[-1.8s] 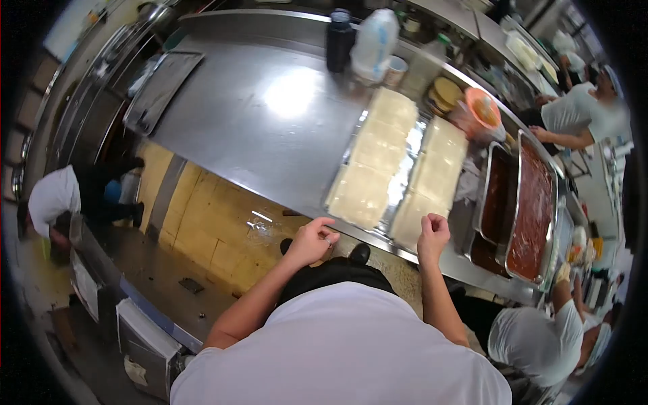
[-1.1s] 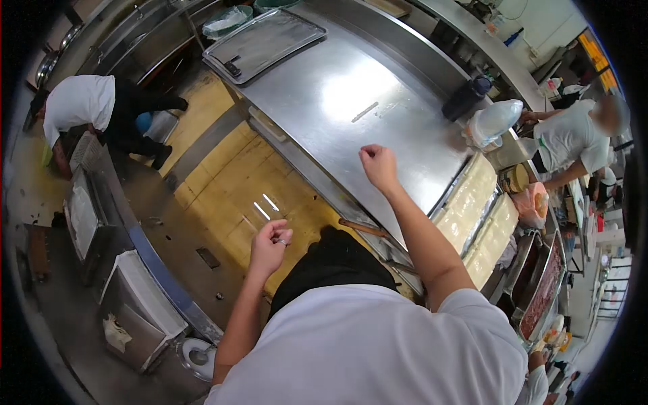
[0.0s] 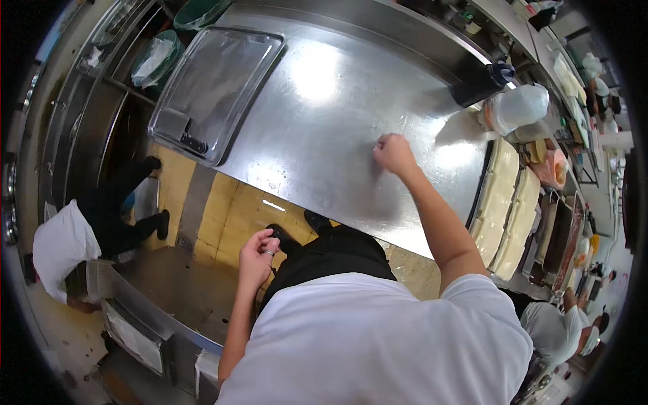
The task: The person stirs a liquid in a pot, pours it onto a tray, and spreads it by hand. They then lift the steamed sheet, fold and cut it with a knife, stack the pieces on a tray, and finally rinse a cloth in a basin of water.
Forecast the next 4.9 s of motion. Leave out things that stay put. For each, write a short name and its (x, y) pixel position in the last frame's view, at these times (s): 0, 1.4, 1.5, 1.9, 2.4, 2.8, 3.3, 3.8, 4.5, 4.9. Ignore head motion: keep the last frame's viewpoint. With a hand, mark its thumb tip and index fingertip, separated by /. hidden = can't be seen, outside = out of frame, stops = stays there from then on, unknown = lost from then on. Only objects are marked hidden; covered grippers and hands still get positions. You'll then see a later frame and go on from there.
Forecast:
left hand: (275, 242)/(271, 232) (284, 227)/(282, 217) (283, 228)/(281, 218) (281, 229)/(278, 220) (285, 226)/(282, 215) (286, 229)/(283, 220) (282, 219)/(278, 210) (228, 255)/(224, 248) (184, 325)/(181, 322) (197, 357)/(196, 357)
right hand: (381, 144)/(381, 142) (405, 136)/(401, 130) (403, 137)/(401, 132) (408, 141)/(408, 140) (418, 140)/(414, 141) (412, 144)/(412, 144) (323, 192)/(321, 198) (168, 126)/(165, 129) (183, 315)/(184, 312) (179, 350)/(181, 349)

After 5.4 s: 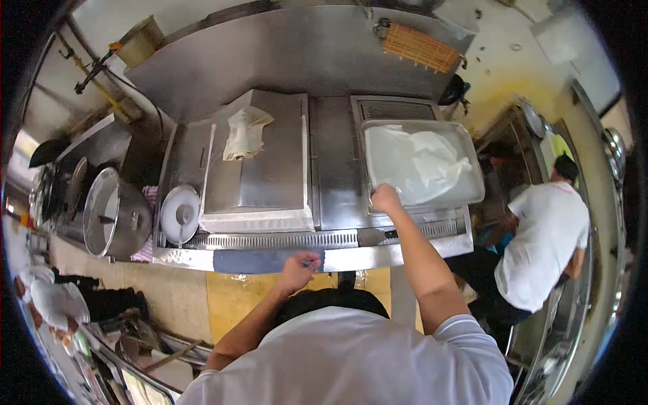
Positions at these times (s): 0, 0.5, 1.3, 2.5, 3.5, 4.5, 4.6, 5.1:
thin white steaming cloth: (430, 162) (430, 162) (423, 175) (409, 184) (393, 144) (418, 171) (422, 168) (428, 168)
left hand: (317, 263)/(317, 258) (340, 247)/(337, 244) (393, 194)/(391, 188) (402, 185)/(392, 183) (416, 102)/(422, 88) (437, 149)/(435, 145) (451, 128)/(451, 119) (449, 126)/(458, 118)
right hand: (375, 195)/(375, 195) (380, 196)/(379, 197) (412, 192)/(413, 194) (446, 189)/(445, 189) (437, 166)/(433, 162) (444, 149)/(439, 145) (444, 147)/(436, 143) (448, 143)/(440, 138)

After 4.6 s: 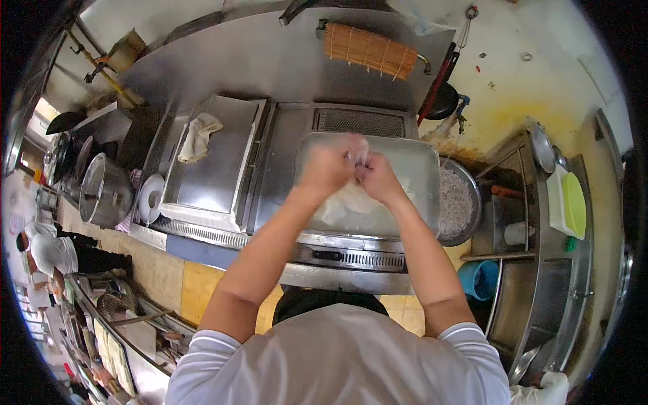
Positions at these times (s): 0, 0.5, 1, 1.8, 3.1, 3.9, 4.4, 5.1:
thin white steaming cloth: (350, 192) (353, 195) (348, 191) (341, 202) (347, 202) (360, 208) (353, 215) (369, 204)
left hand: (352, 152)/(356, 141) (337, 151)/(351, 141) (334, 134)/(351, 126) (293, 184)/(295, 180) (311, 178)/(322, 165) (352, 190)/(351, 189) (334, 183)/(346, 170) (350, 177)/(341, 167)
right hand: (359, 174)/(353, 167) (359, 170)/(351, 162) (341, 172)/(335, 167) (391, 208)/(391, 200) (389, 194)/(386, 183) (375, 192)/(370, 187) (376, 190)/(372, 184) (403, 187)/(404, 183)

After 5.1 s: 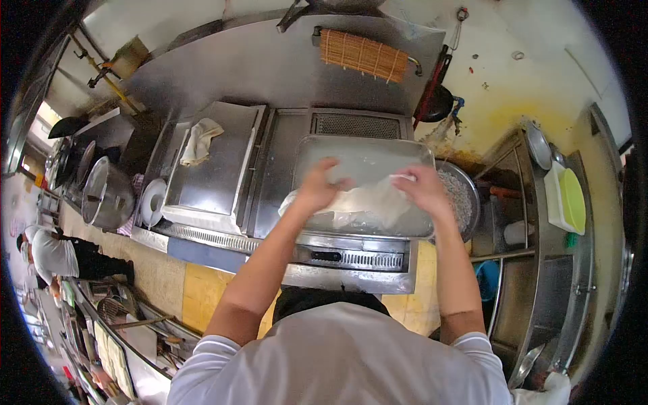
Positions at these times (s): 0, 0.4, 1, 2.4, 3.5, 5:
thin white steaming cloth: (364, 200) (366, 193) (337, 203) (351, 201) (330, 181) (344, 195)
left hand: (345, 175)/(337, 165) (384, 139)/(393, 128) (344, 172)/(343, 165) (338, 178)/(329, 168) (271, 136)/(275, 127) (320, 158)/(331, 148)
right hand: (396, 182)/(397, 180) (381, 166)/(373, 164) (347, 195)/(343, 195) (377, 169)/(380, 171) (395, 194)/(392, 194) (357, 173)/(351, 162)

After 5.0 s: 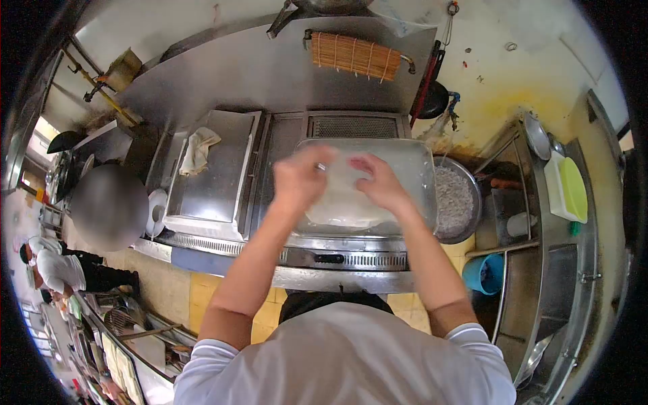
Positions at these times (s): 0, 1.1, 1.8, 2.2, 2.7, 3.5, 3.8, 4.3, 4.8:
thin white steaming cloth: (342, 197) (395, 185) (372, 196) (360, 182) (367, 181) (344, 179) stops
left hand: (316, 162)/(327, 152) (341, 220)/(332, 227) (281, 164)/(281, 166) (323, 159)/(320, 143) (313, 220)/(311, 218) (225, 299)/(222, 292) (176, 322)/(173, 321) (142, 314)/(140, 315) (104, 268)/(103, 269)
right hand: (355, 175)/(348, 164) (451, 116)/(447, 119) (470, 165)/(466, 170) (400, 173)/(402, 157) (402, 226)/(404, 222) (215, 303)/(213, 296) (165, 325)/(162, 319) (116, 276)/(110, 269) (92, 222)/(83, 215)

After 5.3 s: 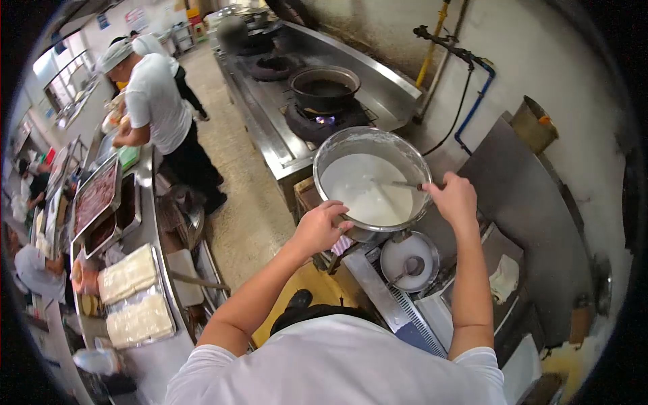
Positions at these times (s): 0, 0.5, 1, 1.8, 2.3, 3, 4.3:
metal ladle with wooden handle: (403, 184) (384, 212) (352, 208) (379, 219) (400, 209) (393, 205) (355, 220)
left hand: (351, 224)/(347, 212) (340, 214)/(343, 209) (338, 215)/(343, 209) (342, 216)/(345, 210) stops
right hand: (429, 186)/(441, 187) (401, 235)/(402, 234) (363, 236)/(367, 235) (404, 235)/(407, 237) (420, 236)/(420, 234) (405, 239)/(406, 238) (351, 396)/(334, 380)

